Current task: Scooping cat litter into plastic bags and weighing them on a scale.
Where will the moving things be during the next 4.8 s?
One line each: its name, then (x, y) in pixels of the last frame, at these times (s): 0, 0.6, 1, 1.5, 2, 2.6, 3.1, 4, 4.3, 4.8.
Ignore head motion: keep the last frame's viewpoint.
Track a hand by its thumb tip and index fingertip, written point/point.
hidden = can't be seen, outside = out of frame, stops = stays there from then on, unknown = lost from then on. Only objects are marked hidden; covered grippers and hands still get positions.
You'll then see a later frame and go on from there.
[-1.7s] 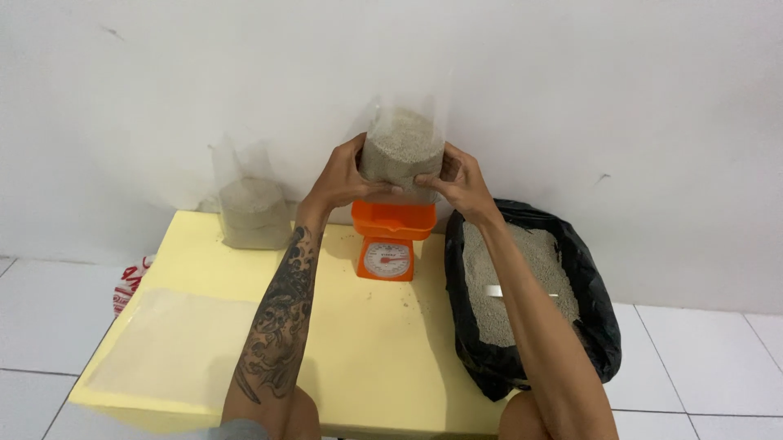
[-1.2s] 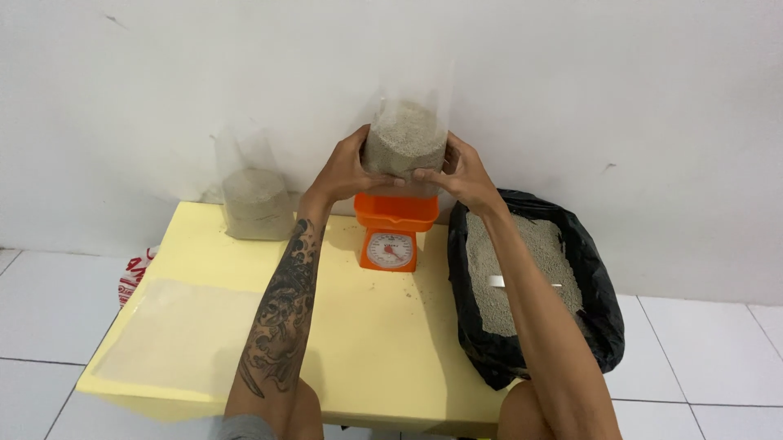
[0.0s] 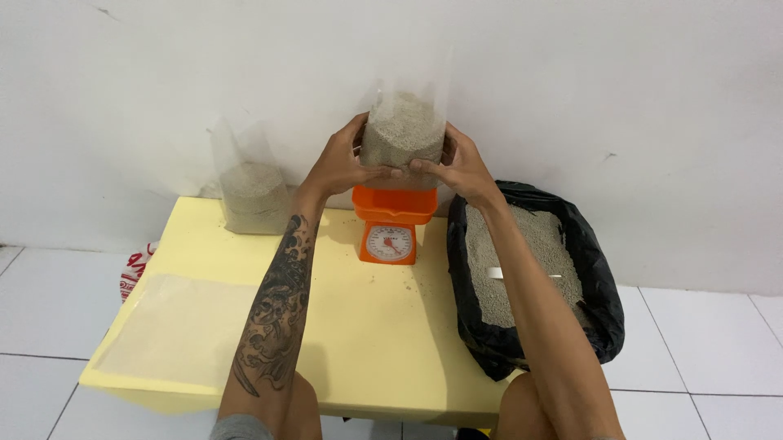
clear bag filled with cat litter: (404, 132) (406, 132) (409, 120) (398, 205) (395, 284) (392, 286) (401, 280) (349, 306) (404, 297) (432, 290)
left hand: (403, 173)/(387, 111) (404, 173)/(393, 113) (403, 161)/(392, 95) (382, 254)/(371, 177) (375, 328)/(377, 267) (362, 318)/(353, 279) (356, 266)/(383, 251) (295, 292)/(333, 269) (352, 276)/(378, 263) (392, 284)/(409, 256)
right hand: (408, 162)/(415, 114) (409, 167)/(420, 115) (411, 157)/(421, 105) (403, 252)/(415, 195) (391, 325)/(410, 282) (387, 339)/(406, 271) (372, 321)/(426, 278) (394, 309)/(389, 267) (448, 278)/(440, 261) (467, 275)/(449, 261)

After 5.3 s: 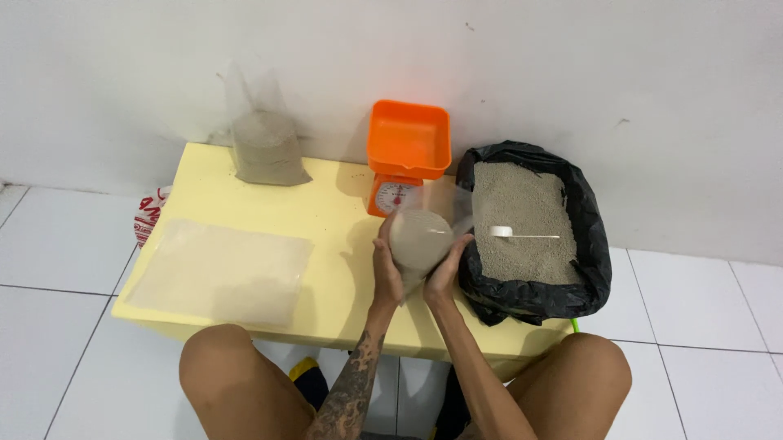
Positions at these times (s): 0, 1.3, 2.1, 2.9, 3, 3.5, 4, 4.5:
clear bag filled with cat litter: (420, 241) (396, 244) (413, 243) (393, 240) (390, 241) (383, 234) (307, 175) (324, 157)
left hand: (370, 240)/(395, 206) (347, 241)/(368, 216) (376, 207)/(415, 212) (389, 277)/(367, 222) (391, 287)/(371, 220) (370, 281)/(364, 216) (319, 217)/(284, 163) (333, 195)/(300, 151)
right hand: (468, 227)/(457, 216) (427, 248)/(431, 227) (377, 268)/(434, 246) (381, 283)/(408, 236) (380, 284)/(406, 235) (373, 278)/(396, 239) (320, 219)/(328, 169) (335, 201)/(344, 141)

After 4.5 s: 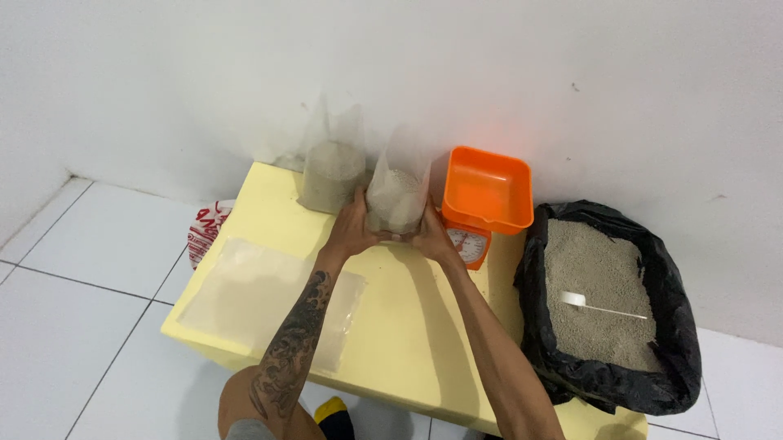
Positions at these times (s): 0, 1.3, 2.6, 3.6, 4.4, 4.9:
clear bag filled with cat litter: (396, 199) (404, 185) (393, 190) (393, 190) (399, 187) (386, 183)
clear bag filled with cat litter: (332, 172) (332, 172) (329, 167) (314, 172) stops
left hand: (401, 240)/(372, 189) (402, 217)/(380, 168) (325, 192)/(301, 150) (323, 201)/(274, 146) (390, 215)/(377, 172) (377, 209)/(362, 166)
right hand: (396, 242)/(415, 183) (393, 213)/(431, 171) (315, 188)/(347, 163) (380, 228)/(402, 204) (388, 219)/(420, 182) (376, 217)/(408, 174)

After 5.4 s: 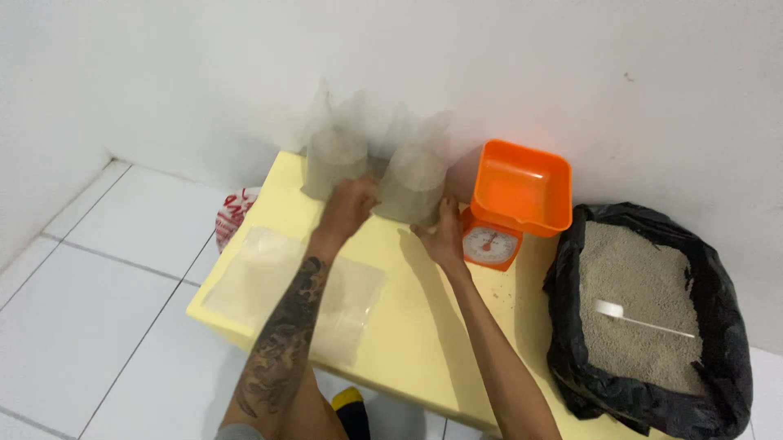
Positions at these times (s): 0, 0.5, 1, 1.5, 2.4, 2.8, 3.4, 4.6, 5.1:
flat clear plastic bag: (284, 292) (284, 292) (304, 321) (339, 350) (464, 327) (511, 369) (512, 348) (548, 347) (577, 358)
left hand: (381, 200)/(379, 182) (313, 263)/(305, 253) (311, 261)/(305, 250) (380, 260)/(374, 241) (370, 223)/(365, 219) (526, 322)/(480, 302) (503, 277)/(489, 270) (510, 268)/(498, 271) (529, 282)/(515, 282)
right hand: (413, 225)/(441, 192) (363, 279)/(375, 265) (369, 260)/(375, 258) (405, 247)/(407, 240) (517, 269)/(513, 265) (505, 277)/(503, 268) (527, 274)/(521, 260) (542, 291)/(552, 263) (641, 328)/(643, 333)

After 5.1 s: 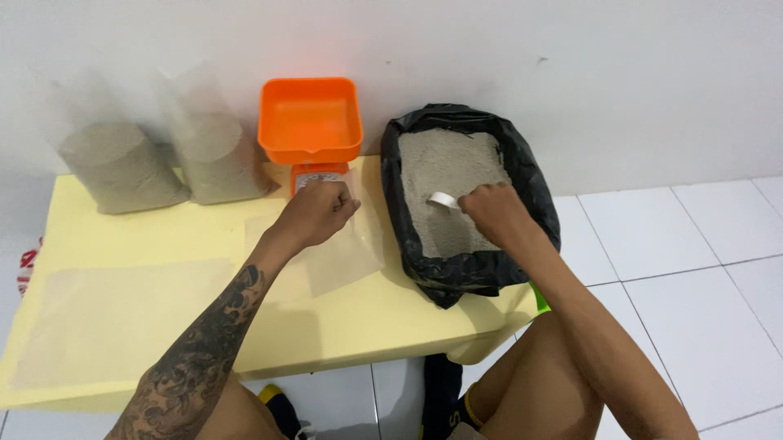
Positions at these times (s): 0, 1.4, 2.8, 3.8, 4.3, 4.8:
white plastic scoop: (451, 203) (492, 235) (464, 176) (451, 197) (477, 173) (474, 182)
right hand: (474, 210)/(476, 214) (508, 217)/(501, 218) (487, 176)/(481, 177) (472, 199)/(470, 199) (490, 187)/(491, 195) (485, 184)/(482, 199)

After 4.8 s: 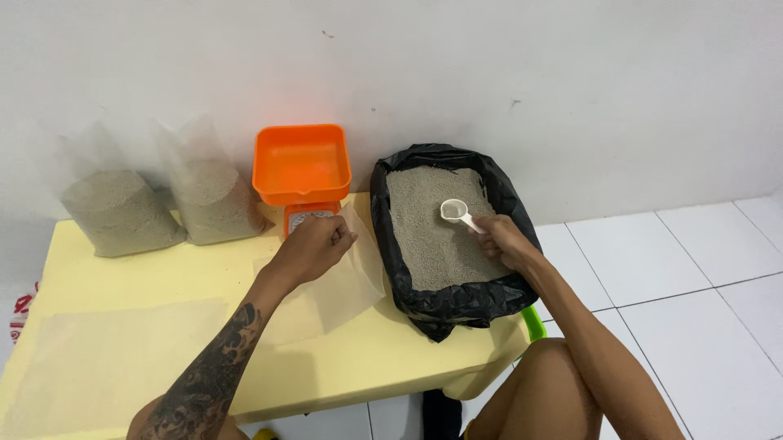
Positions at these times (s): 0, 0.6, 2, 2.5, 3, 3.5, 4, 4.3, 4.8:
white plastic scoop: (461, 215) (402, 228) (368, 235) (358, 232) (362, 226) (469, 204) (461, 217) (460, 211) (416, 213)
left hand: (350, 240)/(343, 248) (345, 229)/(343, 241) (337, 231)/(334, 244) (330, 229)/(325, 243) (329, 230)/(325, 243) (336, 232)/(329, 244) stops
right hand: (472, 217)/(470, 231) (423, 229)/(418, 246) (383, 233)/(378, 248) (369, 251)/(379, 253) (385, 238)/(393, 244) (482, 220)/(481, 220) (472, 219)/(470, 220) (474, 216)/(471, 221) (438, 220)/(425, 217)

